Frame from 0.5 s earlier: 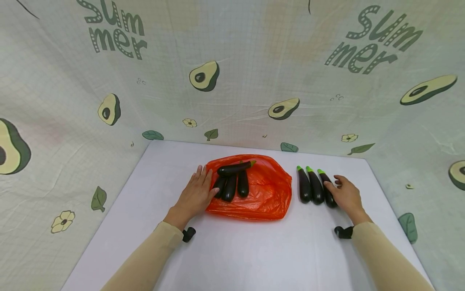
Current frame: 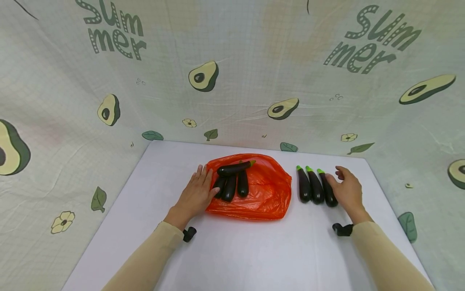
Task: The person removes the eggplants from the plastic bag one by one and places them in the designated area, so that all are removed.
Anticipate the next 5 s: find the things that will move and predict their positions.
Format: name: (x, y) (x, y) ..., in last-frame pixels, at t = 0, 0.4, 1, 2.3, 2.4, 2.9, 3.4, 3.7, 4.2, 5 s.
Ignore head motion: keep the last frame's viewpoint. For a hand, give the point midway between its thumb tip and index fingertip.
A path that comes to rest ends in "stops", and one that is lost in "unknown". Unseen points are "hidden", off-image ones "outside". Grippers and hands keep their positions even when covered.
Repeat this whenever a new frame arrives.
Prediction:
dark purple eggplant with green stem: (243, 184) (243, 184) (243, 184) (253, 181) (257, 182) (255, 193) (255, 193) (255, 193) (260, 185) (269, 182)
right hand: (338, 171) (323, 165) (278, 164) (255, 182) (260, 184) (264, 182) (256, 182) (255, 182) (263, 176) (274, 175)

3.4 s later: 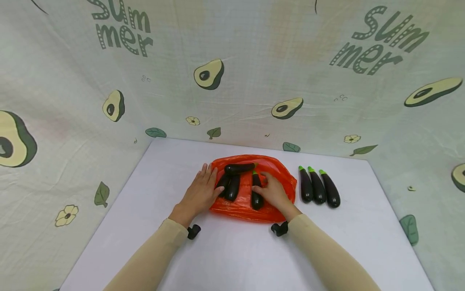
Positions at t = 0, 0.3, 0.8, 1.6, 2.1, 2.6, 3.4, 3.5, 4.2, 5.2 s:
dark purple eggplant with green stem: (257, 192) (258, 192) (262, 185) (271, 181) (275, 178) (281, 178) (293, 176) (296, 175) (316, 173) (344, 177)
right hand: (258, 181) (257, 182) (265, 175) (277, 174) (282, 171) (287, 170) (299, 167) (303, 166) (325, 163) (351, 166)

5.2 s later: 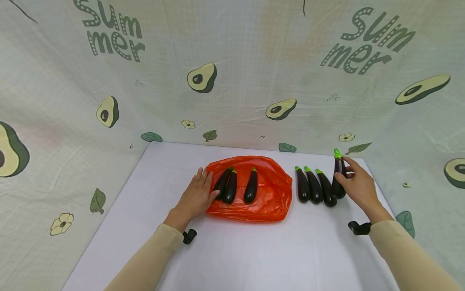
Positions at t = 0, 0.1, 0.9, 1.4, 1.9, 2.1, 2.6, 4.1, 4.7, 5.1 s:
dark purple eggplant with green stem: (339, 176) (342, 177) (343, 185) (341, 189) stops
right hand: (345, 165) (348, 167) (350, 175) (349, 180) (347, 182) (347, 182) (347, 182) (316, 164) (273, 168) (262, 172)

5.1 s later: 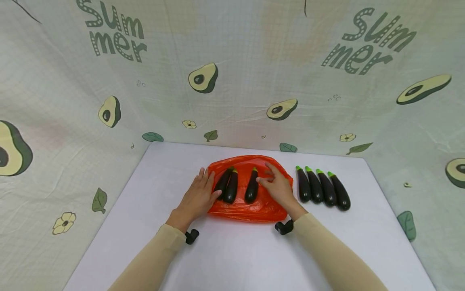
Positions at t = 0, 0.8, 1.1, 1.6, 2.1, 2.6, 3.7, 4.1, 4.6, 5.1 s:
dark purple eggplant with green stem: (252, 187) (252, 187) (253, 188) (254, 186) (258, 181) (262, 181) (268, 180) (270, 179) (278, 180) (292, 185)
right hand: (263, 172) (255, 174) (255, 176) (257, 177) (262, 172) (267, 172) (273, 172) (275, 171) (283, 171) (299, 175)

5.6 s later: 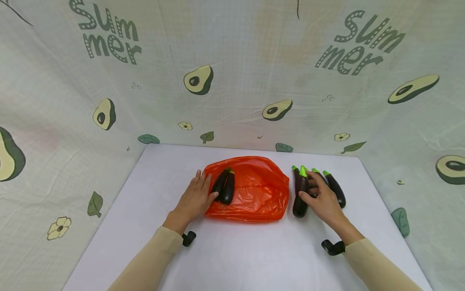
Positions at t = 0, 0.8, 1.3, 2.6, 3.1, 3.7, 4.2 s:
dark purple eggplant with green stem: (301, 194) (314, 221) (316, 229) (316, 227) stops
right hand: (307, 183) (316, 207) (316, 213) (317, 213) (319, 204) (287, 177) (255, 169)

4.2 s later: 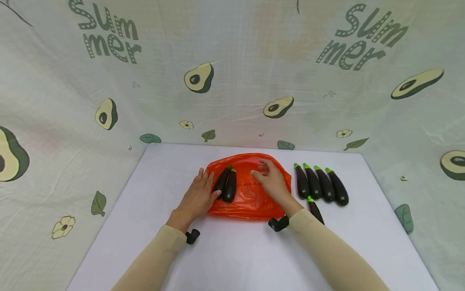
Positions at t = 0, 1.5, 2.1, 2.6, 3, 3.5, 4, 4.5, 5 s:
dark purple eggplant with green stem: (230, 186) (232, 187) (234, 188) (234, 188) (237, 187) (241, 181) (243, 181) (248, 179) (255, 178)
right hand: (257, 167) (236, 178) (235, 176) (236, 177) (239, 174) (245, 171) (246, 171) (250, 169) (257, 167)

